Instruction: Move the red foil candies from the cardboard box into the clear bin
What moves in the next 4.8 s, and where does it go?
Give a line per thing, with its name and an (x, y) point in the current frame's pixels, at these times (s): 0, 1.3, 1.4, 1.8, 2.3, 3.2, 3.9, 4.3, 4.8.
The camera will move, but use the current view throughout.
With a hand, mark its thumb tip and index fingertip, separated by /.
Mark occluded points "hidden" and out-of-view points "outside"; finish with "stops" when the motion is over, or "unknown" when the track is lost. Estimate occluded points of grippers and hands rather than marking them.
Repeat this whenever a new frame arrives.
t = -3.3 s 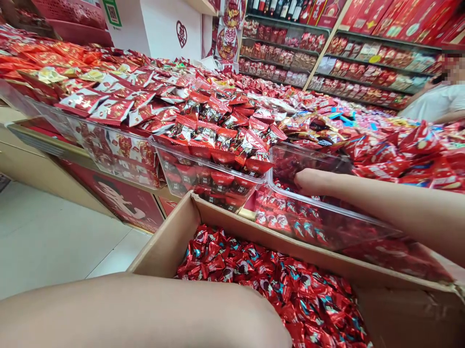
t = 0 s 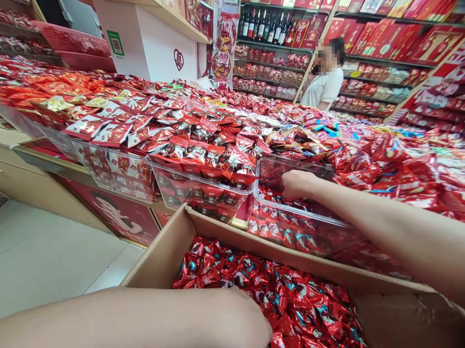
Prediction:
left hand: outside/(249, 346) outside/(249, 344) outside/(249, 342) outside/(252, 343) (233, 341)/(245, 320) (233, 334)/(238, 326) unknown

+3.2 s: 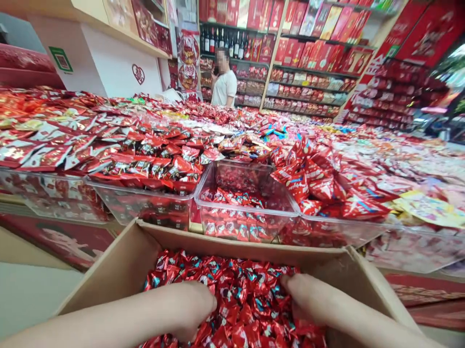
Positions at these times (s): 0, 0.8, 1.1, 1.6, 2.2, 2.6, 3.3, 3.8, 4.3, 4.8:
red foil candy with blue patch: hidden hidden hidden (230, 289) (237, 283) (236, 278) hidden hidden hidden hidden
right hand: (301, 313)/(284, 301) (359, 154)/(357, 149) (370, 155)/(367, 153) (228, 303)/(227, 296) (239, 299)/(242, 274) (246, 305)/(238, 283) (240, 188)/(243, 188) (240, 200)/(239, 200) (230, 201)/(231, 200) (234, 197)/(234, 196)

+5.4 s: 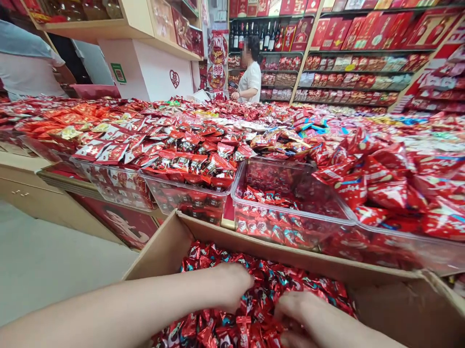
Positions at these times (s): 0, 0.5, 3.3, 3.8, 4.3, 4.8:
red foil candy with blue patch: hidden hidden hidden hidden (287, 277) (296, 272)
left hand: (240, 306)/(246, 299) (282, 306)/(282, 269) unknown
right hand: (294, 342)/(288, 340) (281, 290)/(281, 284) unknown

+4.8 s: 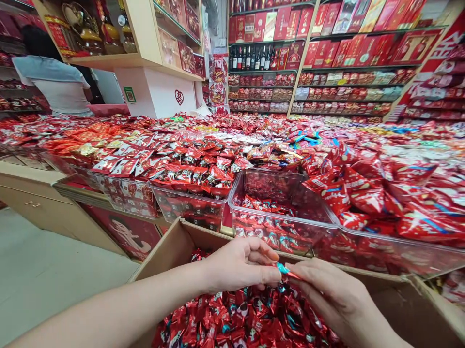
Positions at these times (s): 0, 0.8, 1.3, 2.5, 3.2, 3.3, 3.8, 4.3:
red foil candy with blue patch: (286, 272) (276, 279) hidden hidden hidden hidden hidden hidden
left hand: (285, 277)/(277, 262) (278, 275)/(272, 260) (279, 290)/(277, 289) outside/(266, 329) (242, 281)/(253, 280) (253, 286)/(258, 287) (283, 258)/(272, 262) (278, 260)/(272, 261)
right hand: (297, 284)/(282, 274) (287, 292)/(286, 292) unknown

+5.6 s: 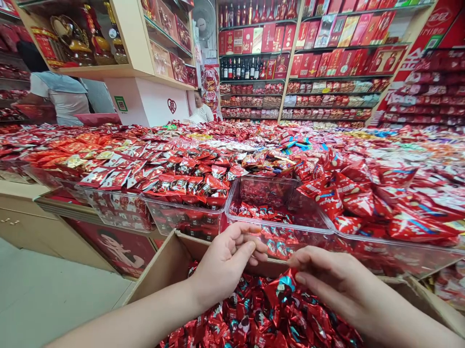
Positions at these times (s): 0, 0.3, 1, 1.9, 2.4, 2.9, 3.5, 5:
red foil candy with blue patch: hidden hidden hidden (288, 313) (287, 307) (289, 306) (294, 304) hidden
left hand: (258, 241)/(263, 233) (254, 245)/(261, 240) (253, 244)/(260, 243) (291, 324)/(286, 288) (286, 306)/(284, 277) (290, 292)/(279, 274) (278, 278)/(277, 276) outside
right hand: (298, 274)/(293, 281) (295, 193)/(285, 197) (284, 220)/(286, 224) (289, 310)/(289, 309) (295, 315)/(303, 314) (293, 315)/(302, 317) (324, 331)/(304, 315) (272, 312)/(276, 320)

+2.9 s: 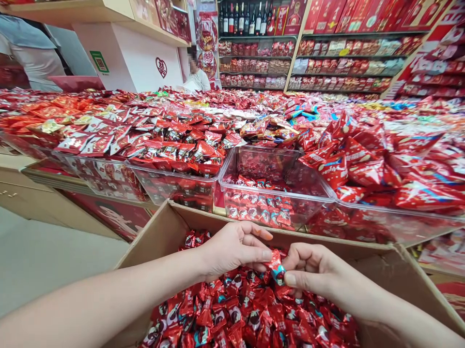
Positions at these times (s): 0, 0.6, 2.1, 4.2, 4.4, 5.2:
left hand: (279, 255)/(270, 240) (268, 243)/(267, 242) (238, 332)/(243, 315) (265, 256)/(268, 251) (269, 243)/(262, 234) (276, 257)/(273, 236)
right hand: (280, 275)/(288, 276) (309, 289)/(291, 276) (259, 273)/(262, 280) (390, 77)/(385, 94) (274, 256)/(279, 247) (280, 243)/(287, 258)

